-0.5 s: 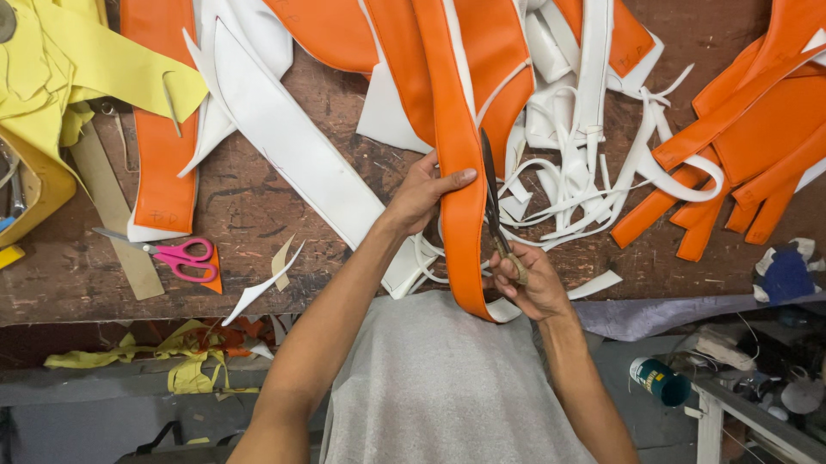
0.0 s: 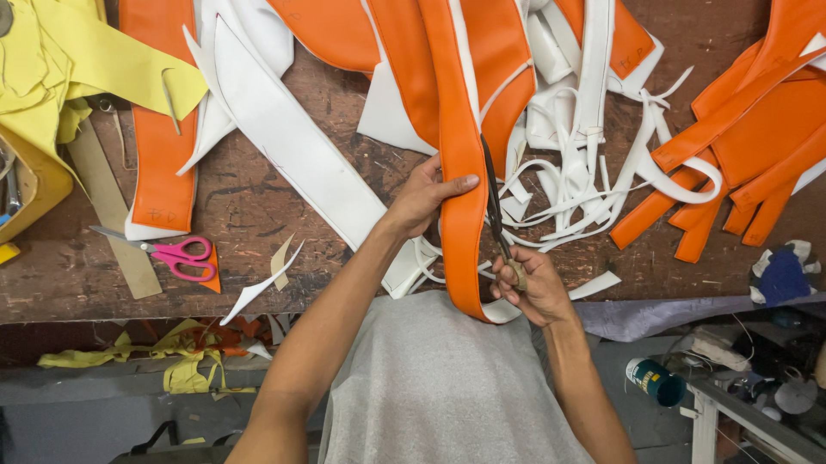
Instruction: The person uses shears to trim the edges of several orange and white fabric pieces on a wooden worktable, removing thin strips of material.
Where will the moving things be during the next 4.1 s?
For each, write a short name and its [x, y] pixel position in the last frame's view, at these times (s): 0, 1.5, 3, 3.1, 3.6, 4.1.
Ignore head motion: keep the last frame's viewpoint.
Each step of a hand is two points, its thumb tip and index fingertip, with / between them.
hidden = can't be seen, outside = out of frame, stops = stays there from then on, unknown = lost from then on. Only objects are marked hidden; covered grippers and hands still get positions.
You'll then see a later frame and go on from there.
long orange strip with white backing: [462, 174] [469, 194] [466, 202] [466, 204] [473, 201] [475, 203]
left hand: [473, 179]/[474, 160] [478, 223]/[481, 200] [479, 189]/[463, 144] [480, 189]/[464, 144] [478, 170]/[472, 144] [482, 179]/[476, 149]

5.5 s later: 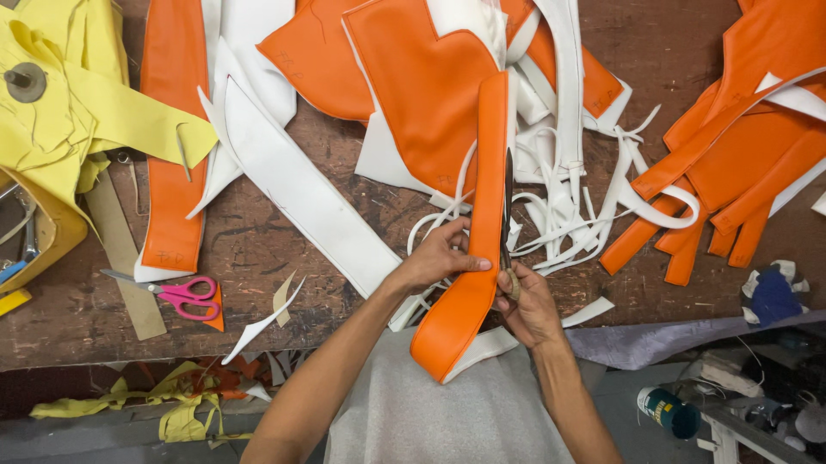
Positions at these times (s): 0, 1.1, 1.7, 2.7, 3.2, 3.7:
large metal shears: [506, 238] [524, 226] [539, 221] [541, 259] [529, 259] [507, 250]
long orange strip with white backing: [481, 264] [481, 279] [484, 286] [768, 178] [719, 115] [719, 115]
left hand: [487, 264]/[485, 236] [481, 306]/[490, 278] [473, 326]/[485, 296] outside [563, 191]/[565, 172] [385, 254]/[393, 247]
right hand: [503, 272]/[497, 272] [516, 262]/[513, 261] [529, 256]/[526, 257] [530, 290]/[528, 290] [517, 291]/[515, 294] [497, 286]/[497, 287]

